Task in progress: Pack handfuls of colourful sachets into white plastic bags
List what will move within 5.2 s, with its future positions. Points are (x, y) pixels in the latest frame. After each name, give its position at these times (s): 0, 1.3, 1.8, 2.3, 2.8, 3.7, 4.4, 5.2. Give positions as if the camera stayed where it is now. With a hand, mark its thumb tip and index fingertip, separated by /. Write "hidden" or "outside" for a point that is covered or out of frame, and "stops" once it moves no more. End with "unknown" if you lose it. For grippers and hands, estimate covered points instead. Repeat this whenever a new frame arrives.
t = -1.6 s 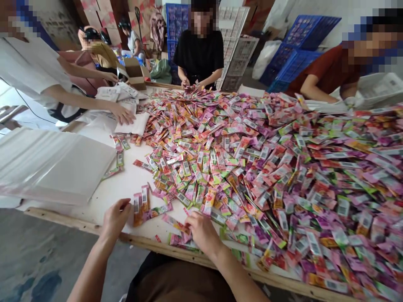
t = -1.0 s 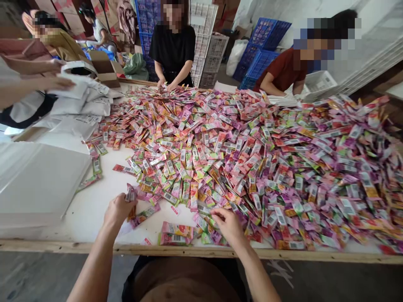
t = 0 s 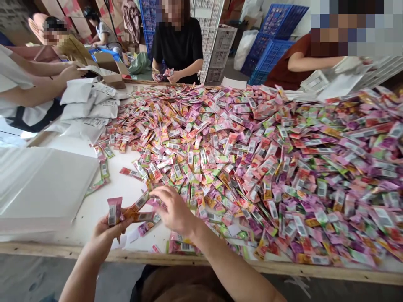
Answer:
bunch of colourful sachets: (123, 213) (154, 228) (130, 229) (151, 220) (156, 211) (163, 198) (165, 216) (161, 213)
left hand: (132, 218)/(129, 214) (164, 229)/(163, 221) (149, 223)/(142, 223) (154, 224)/(150, 226) (171, 210)/(165, 200) (174, 196)/(169, 196) (178, 221)/(170, 203) (172, 210)/(170, 202)
right hand: (151, 209)/(148, 196) (154, 254)/(150, 232) (171, 225)/(165, 223) unknown

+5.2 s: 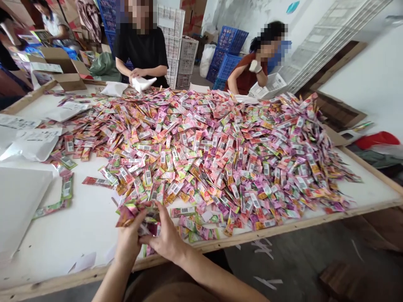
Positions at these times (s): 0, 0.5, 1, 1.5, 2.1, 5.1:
bunch of colourful sachets: (135, 216) (145, 214) (165, 221) (157, 222) (171, 221) hidden
left hand: (147, 210)/(145, 203) (159, 212)/(151, 196) (166, 207)/(164, 201) (161, 210)/(159, 205) (170, 204)/(173, 205) unknown
right hand: (142, 240)/(153, 203) (175, 217)/(166, 211) (179, 210)/(174, 210) (185, 223)/(180, 218) (209, 201)/(211, 201) (205, 184)/(204, 178)

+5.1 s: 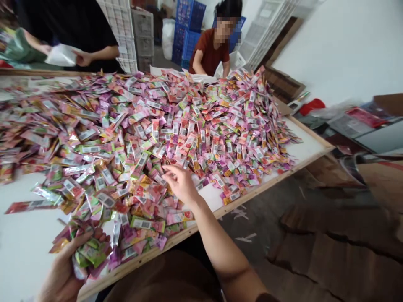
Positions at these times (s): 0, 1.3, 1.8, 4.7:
bunch of colourful sachets: hidden (80, 252) (78, 249) (74, 286)
right hand: (162, 177)/(160, 171) (152, 186)/(151, 182) (156, 195)/(151, 196) unknown

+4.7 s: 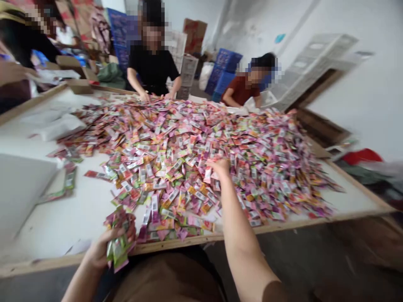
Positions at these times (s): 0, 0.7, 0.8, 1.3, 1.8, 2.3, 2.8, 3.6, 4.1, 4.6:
bunch of colourful sachets: (120, 238) (140, 237) (141, 241) (134, 250) (137, 228) (151, 208) (154, 200) (119, 212) (104, 217) (117, 213)
left hand: (122, 232)/(129, 219) (153, 229)/(150, 220) (154, 232)/(151, 227) (149, 262)/(146, 236) (149, 240)/(149, 224) (156, 193)/(155, 194) (144, 191)/(149, 190) (122, 217)/(123, 210) (105, 226)/(110, 207) (123, 206)/(122, 201)

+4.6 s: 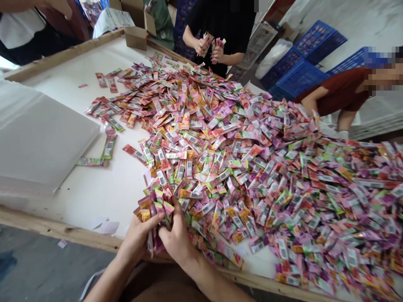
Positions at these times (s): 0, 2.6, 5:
bunch of colourful sachets: (154, 214) (140, 216) (206, 240)
left hand: (164, 212)/(161, 200) (152, 208)/(153, 201) unknown
right hand: (161, 224)/(168, 195) (201, 228)/(201, 221) (205, 240)/(199, 251)

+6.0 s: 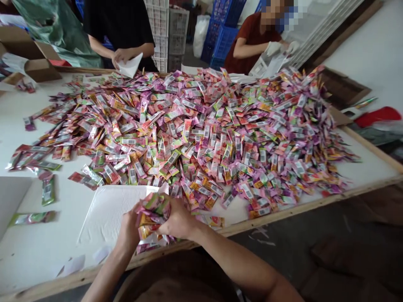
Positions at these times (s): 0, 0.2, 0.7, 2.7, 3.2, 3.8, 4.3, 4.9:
white padded plastic bag: (117, 215) (95, 217) (106, 199) (135, 202) (136, 210) (145, 230) (147, 223) (138, 229)
left hand: (151, 211)/(151, 206) (138, 206)/(140, 208) (139, 215)/(143, 212) (140, 228)/(132, 211) (140, 232)/(116, 213) (147, 222)/(154, 206) (142, 282)/(153, 250) (147, 276)/(159, 281)
right hand: (151, 229)/(149, 204) (161, 219)/(156, 204) (152, 215)/(153, 205) unknown

